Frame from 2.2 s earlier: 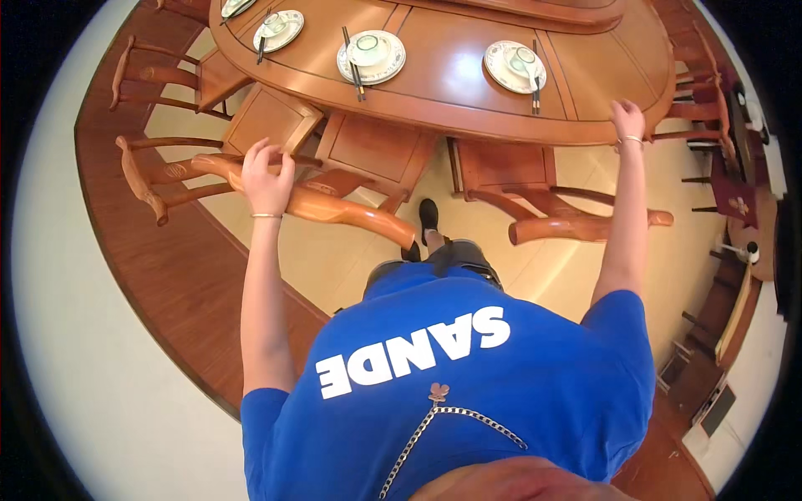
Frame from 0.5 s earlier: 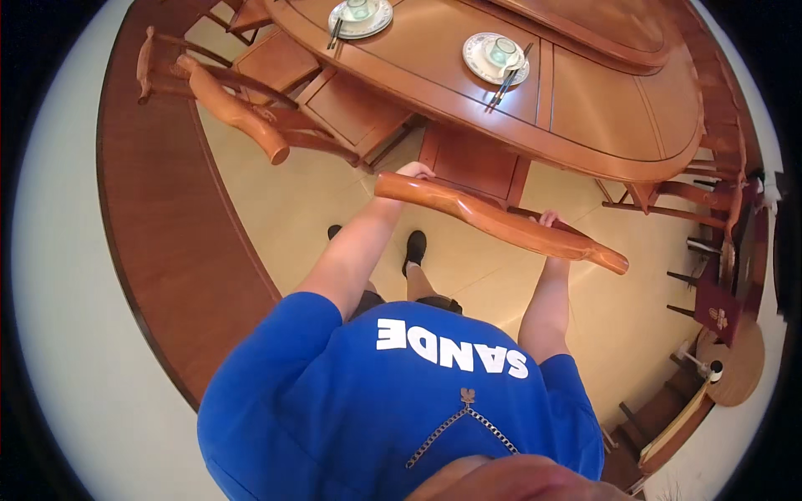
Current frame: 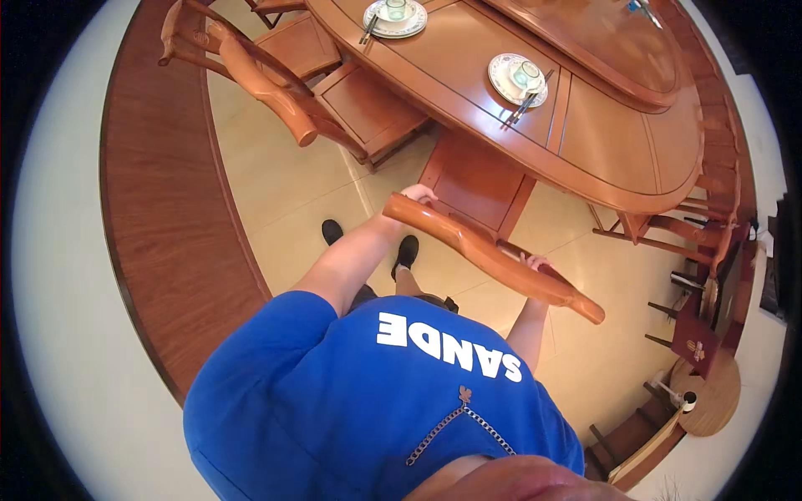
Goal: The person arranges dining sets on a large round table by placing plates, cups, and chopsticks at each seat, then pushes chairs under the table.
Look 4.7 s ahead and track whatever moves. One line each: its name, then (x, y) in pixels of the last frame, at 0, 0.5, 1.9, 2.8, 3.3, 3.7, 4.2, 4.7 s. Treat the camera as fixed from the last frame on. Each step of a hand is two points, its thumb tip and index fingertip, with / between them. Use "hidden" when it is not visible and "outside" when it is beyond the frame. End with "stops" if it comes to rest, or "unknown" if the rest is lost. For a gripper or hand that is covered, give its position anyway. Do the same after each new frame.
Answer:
wooden dining chair: (471, 210) (464, 210) (451, 200) stops
wooden dining chair: (351, 119) (351, 119) (341, 108) (341, 132) stops
wooden dining chair: (288, 54) (288, 54) (288, 54) (288, 54) (288, 54) (288, 54) (288, 54) (270, 58)
left hand: (434, 198)/(434, 203) (427, 198)/(422, 209) (282, 77)/(283, 80) (254, 135)/(268, 135) (216, 179)/(225, 179) (191, 131)/(197, 134) (174, 103)/(182, 106) (205, 20)/(217, 32)
right hand: (548, 263)/(524, 252) (521, 273)/(512, 259) (305, 81)/(287, 87) (355, 166)/(346, 166) (382, 200)/(376, 204) (337, 199)/(342, 211) (266, 126)/(274, 139) (246, 77)/(240, 83)

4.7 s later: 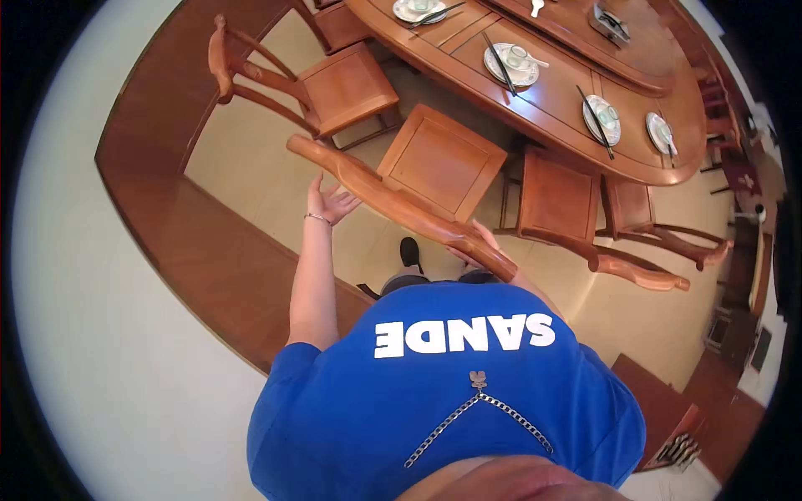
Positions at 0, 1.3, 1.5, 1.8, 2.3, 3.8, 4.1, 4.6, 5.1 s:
wooden dining chair: (432, 182) (440, 154) (445, 153) (444, 153) (453, 157) stops
white ceramic soup spoon: (536, 6) (536, 6) (536, 6) (536, 6) (536, 6) (536, 6) (540, 7) (586, 50) (630, 107)
left hand: (321, 172)/(344, 181) (359, 123)/(361, 129) (360, 124)/(364, 126) (363, 124)/(375, 126) (318, 156)/(325, 161) (405, 126)/(391, 109) (402, 130)/(393, 112) (396, 133)/(388, 115) (396, 127)/(386, 113)
right hand: (474, 220)/(453, 228) (505, 192)/(497, 194) (499, 194)/(491, 202) (495, 196)/(487, 200) (515, 215)/(501, 218) (534, 27)/(540, 21) (521, 17)/(526, 13) (545, 19)/(542, 24) (624, 127)/(627, 121)

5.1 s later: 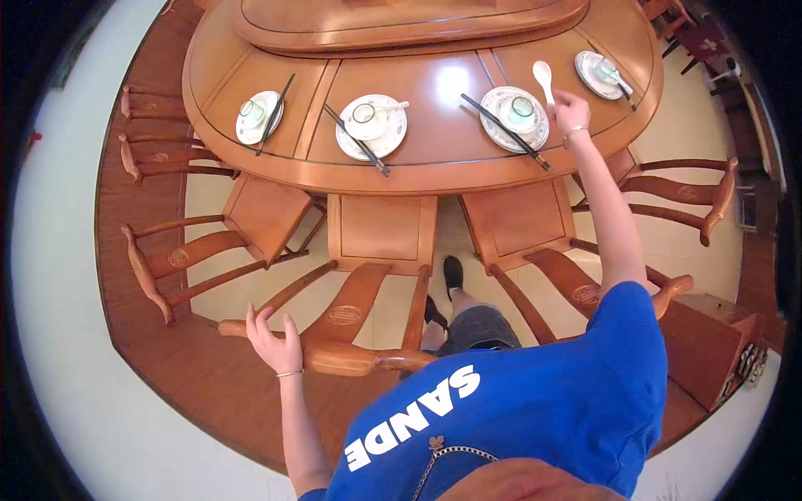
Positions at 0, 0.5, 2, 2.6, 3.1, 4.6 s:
white ceramic soup spoon: (544, 78) (530, 117) (526, 133) (526, 133) (526, 133) hidden
left hand: (285, 318)/(270, 311) (284, 308)/(271, 307) (261, 334)/(237, 333) (294, 356)/(272, 351) (487, 349)/(475, 347) (714, 253)/(717, 250)
right hand: (550, 107)/(550, 93) (533, 136)/(536, 122) (581, 334)/(585, 319) (630, 347)/(632, 334) (678, 320)/(676, 314) (742, 219)/(740, 212)

